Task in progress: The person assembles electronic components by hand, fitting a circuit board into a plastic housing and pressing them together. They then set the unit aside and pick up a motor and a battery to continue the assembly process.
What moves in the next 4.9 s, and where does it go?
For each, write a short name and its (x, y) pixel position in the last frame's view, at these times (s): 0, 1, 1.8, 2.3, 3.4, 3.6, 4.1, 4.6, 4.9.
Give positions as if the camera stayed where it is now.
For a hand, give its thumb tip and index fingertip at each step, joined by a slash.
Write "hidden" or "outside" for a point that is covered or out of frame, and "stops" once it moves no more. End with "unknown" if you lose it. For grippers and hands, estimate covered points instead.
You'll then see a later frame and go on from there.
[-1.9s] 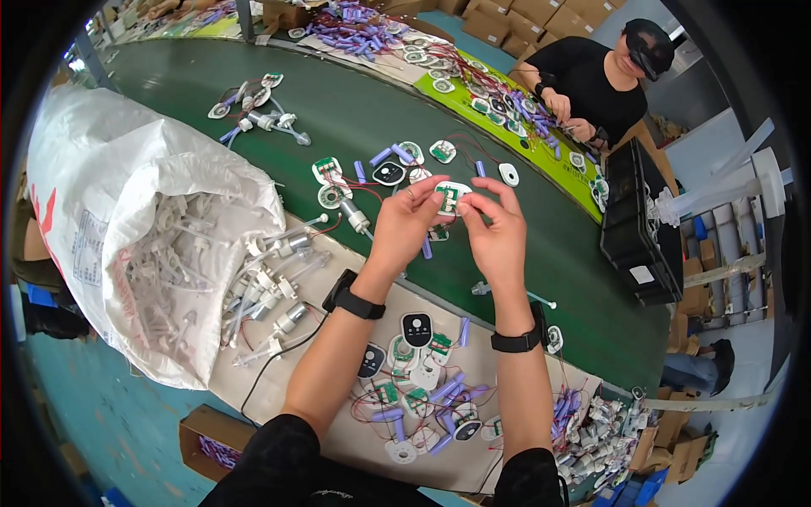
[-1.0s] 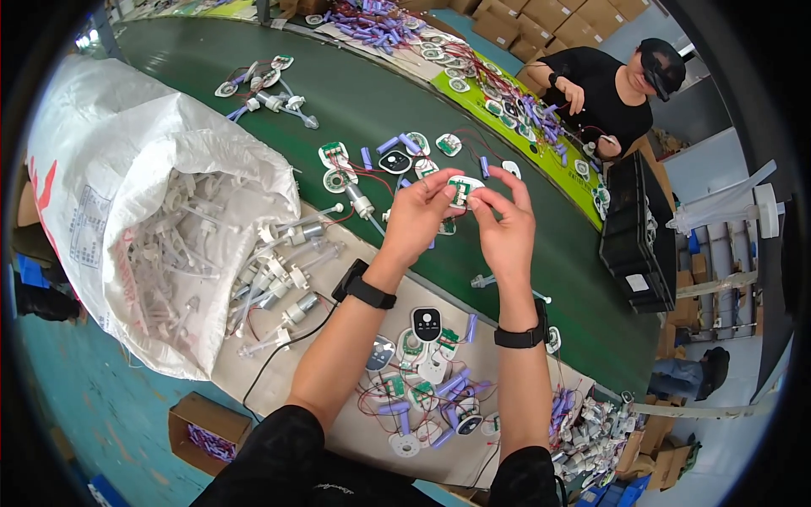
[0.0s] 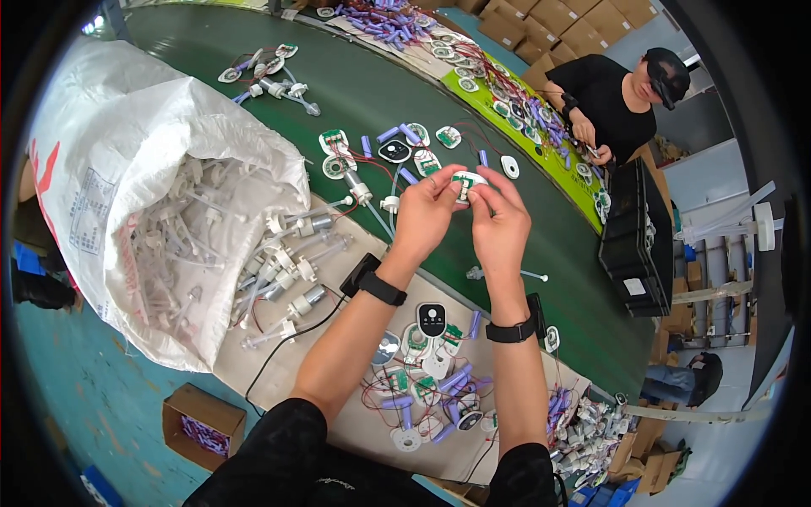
white housing with green circuit board: (468, 185) (414, 211) stops
pump motor with tubes: hidden (471, 243) (450, 209) stops
pump motor with tubes: hidden hidden (292, 316) (394, 278) (540, 264) (537, 264) (545, 251) (523, 256) (517, 256)
left hand: (458, 183)/(463, 169) (399, 179)/(387, 168) (269, 261)/(278, 249) (317, 252)/(321, 233) (492, 240)/(491, 213) (489, 237)/(492, 213) (487, 236)/(497, 219) (493, 234)/(502, 216) (499, 217)/(499, 193)
right hand: (474, 195)/(471, 187) (480, 254)/(467, 235) (314, 318)/(297, 303) (392, 300)/(377, 269) (537, 256)/(537, 253) (534, 261)/(542, 260) (506, 266)/(507, 260) (523, 243)/(522, 237) (522, 238)/(520, 231)

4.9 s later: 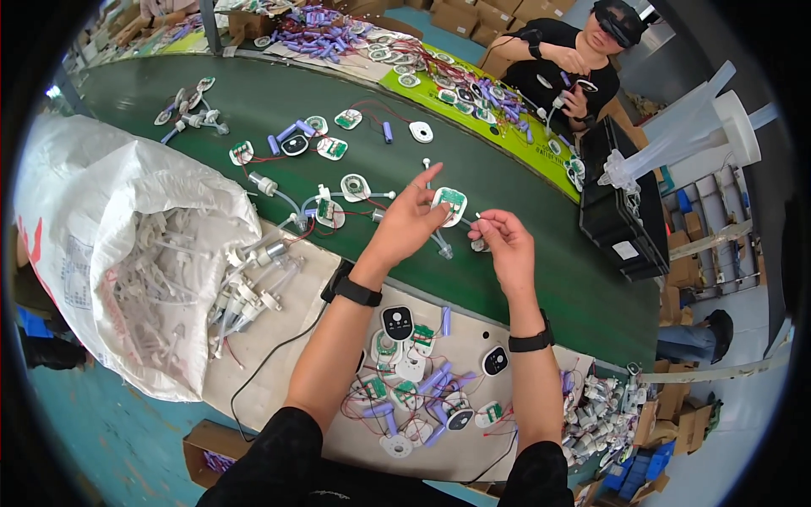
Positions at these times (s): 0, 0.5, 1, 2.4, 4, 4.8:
white housing with green circuit board: (447, 207) (439, 195) (453, 202) (454, 201) (441, 190) (441, 187)
pump motor with tubes: (479, 242) (487, 237) (486, 238) hidden (427, 243) (427, 243)
left hand: (449, 206)/(447, 182) (440, 197)/(433, 176) (447, 198)/(454, 183) (445, 197)/(448, 187) (432, 186)/(432, 178) (433, 184)/(433, 173)
right hand: (481, 223)/(478, 216) (475, 219)/(474, 215) (469, 209)/(466, 208) (464, 211)/(465, 202) (454, 197)/(452, 192) (453, 196)/(451, 190)

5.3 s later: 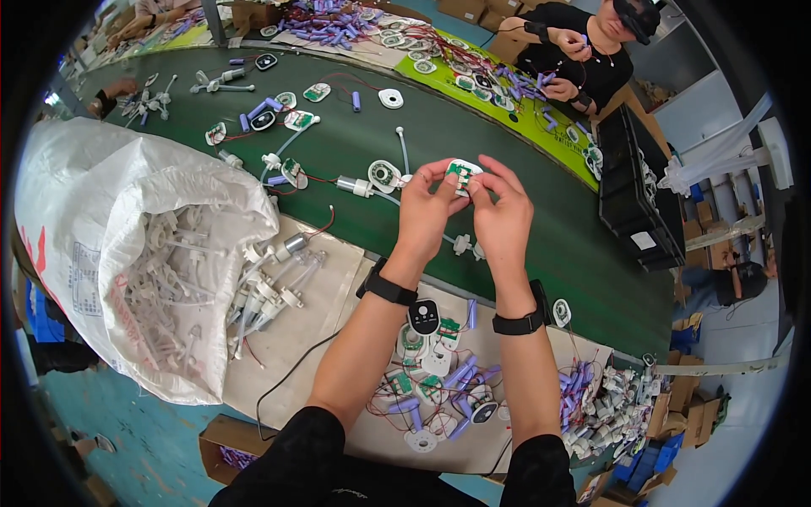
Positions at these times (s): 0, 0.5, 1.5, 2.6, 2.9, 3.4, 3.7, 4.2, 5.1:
white housing with green circuit board: (463, 176) (460, 175) (465, 209) (437, 191) stops
white housing with green circuit board: (299, 120) (299, 120) (299, 120) (284, 103) (281, 72) (310, 57) (337, 44) (422, 18) (546, 264)
white housing with green circuit board: (317, 91) (317, 91) (317, 91) (317, 91) (318, 64) (315, 67) (292, 26) (472, 45) hidden
white oval cover: (390, 98) (390, 98) (390, 98) (390, 98) (390, 98) (390, 98) (352, 80) (402, 91) (543, 215)
black-faced housing with circuit board: (262, 119) (262, 119) (262, 119) (262, 119) hidden hidden hidden (368, 103) (505, 229)
left hand: (455, 174)/(453, 164) (455, 173)/(452, 163) (451, 194)/(439, 175) (297, 108)/(283, 91) (294, 81)/(269, 74) (314, 86)/(296, 73) (294, 51)/(277, 50) (434, 29)/(418, 29) (564, 263)/(548, 249)
right hand: (476, 184)/(475, 179) (471, 183)/(469, 179) (477, 208)/(475, 201) (498, 233)/(490, 225) (520, 244)/(512, 234) (536, 250)/(531, 244) (546, 261)/(539, 253) (564, 286)/(557, 276) (584, 312)/(576, 300)

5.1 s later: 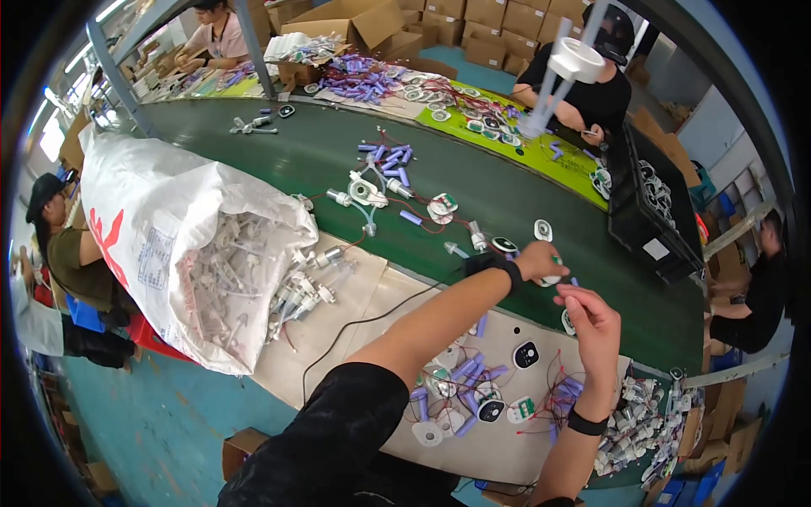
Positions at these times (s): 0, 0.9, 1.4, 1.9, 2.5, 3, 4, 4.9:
white housing with green circuit board: (549, 275) (507, 279) (507, 279) (507, 279) (507, 279) (502, 257) (478, 229) (474, 231)
white oval cover: (542, 231) (468, 192) stops
black-faced housing with circuit board: (504, 245) (429, 211) stops
pump motor with tubes: hidden (296, 293) (332, 330) (328, 326) (566, 258) (561, 279) (561, 279) (544, 270)
left hand: (567, 273)/(553, 264) (287, 290)/(279, 278) (322, 349)/(313, 330) (263, 345)/(257, 325) (449, 239)/(450, 225) (495, 262)/(496, 237) (466, 232)/(472, 228) (471, 236)/(472, 222)
right hand: (568, 300)/(560, 290) (526, 340)/(519, 325) (391, 379)/(385, 364) (338, 346)/(319, 330) (574, 273)/(570, 254) (569, 287)/(560, 269) (556, 239)/(554, 234) (488, 246)/(489, 239)

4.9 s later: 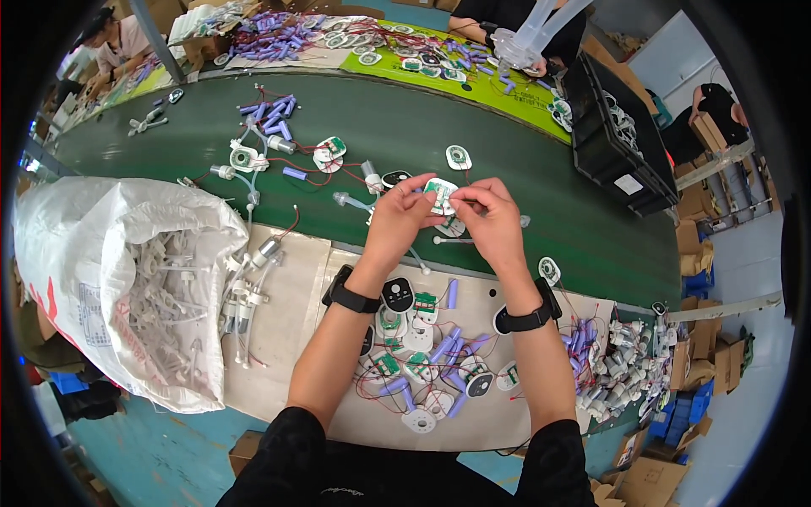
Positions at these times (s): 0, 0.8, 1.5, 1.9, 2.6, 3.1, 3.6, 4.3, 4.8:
white housing with green circuit board: (441, 195) (441, 193) (436, 191) (433, 190) (425, 202) (424, 195) (411, 198) (382, 186) (382, 186)
black-faced housing with circuit board: (395, 179) (395, 179) (395, 179) (395, 179) (395, 179) (373, 175) (360, 174) (338, 215) (331, 224)
pump motor with tubes: (521, 222) (518, 220) hidden hidden hidden hidden (470, 204) stops
pump motor with tubes: hidden hidden hidden hidden hidden hidden hidden (253, 295) (236, 307)
left hand: (434, 194)/(433, 177) (439, 194)/(442, 191) (431, 193)/(431, 173) (427, 193)/(427, 173) (340, 141)/(335, 128) (371, 171)/(367, 167) (358, 174)/(361, 166) (369, 207)/(348, 183) (365, 209)/(343, 187)
right hand: (455, 203)/(455, 195) (454, 199)/(453, 193) (449, 197)/(446, 192) (445, 195)/(442, 190) (439, 204)/(437, 198) (437, 199)/(436, 194) (421, 198)/(421, 193) (276, 309)/(260, 297) (253, 321)/(246, 315)

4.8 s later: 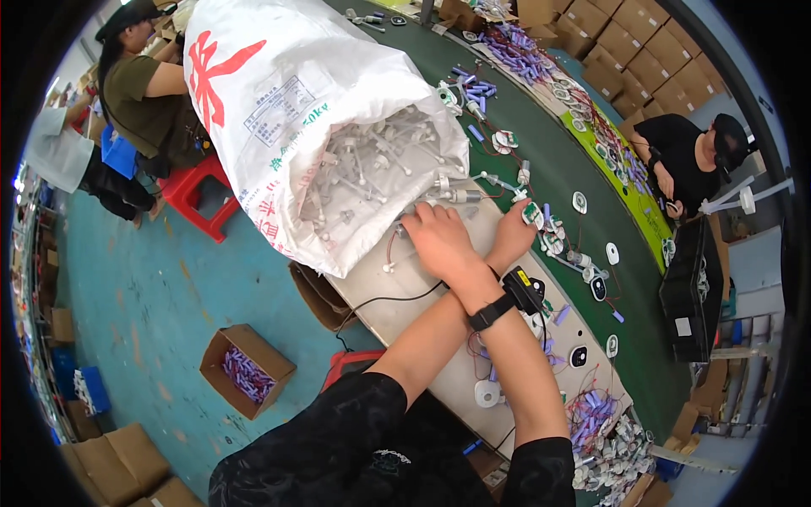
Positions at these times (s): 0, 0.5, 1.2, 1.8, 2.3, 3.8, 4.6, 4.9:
black-faced housing with circuit board: (532, 215) (534, 204) (584, 179) (605, 190) (582, 213) (581, 206) (575, 198) (576, 199)
pump motor with tubes: (412, 215) (481, 187) (623, 278) (621, 281) (588, 239) (570, 264) stops
left hand: (534, 224)/(527, 199) (530, 214)/(526, 188) (565, 184)/(561, 163) (587, 195)/(587, 171) (564, 222)/(569, 217) (572, 219)/(577, 211) (562, 198)/(562, 190) (564, 198)/(564, 190)
right hand: (418, 235)/(413, 227) (475, 197)/(474, 179) (638, 249)/(629, 248) (628, 247)/(625, 244) (596, 244)/(602, 243) (580, 229)/(578, 227) (572, 212)/(574, 207) (574, 211)/(576, 205)

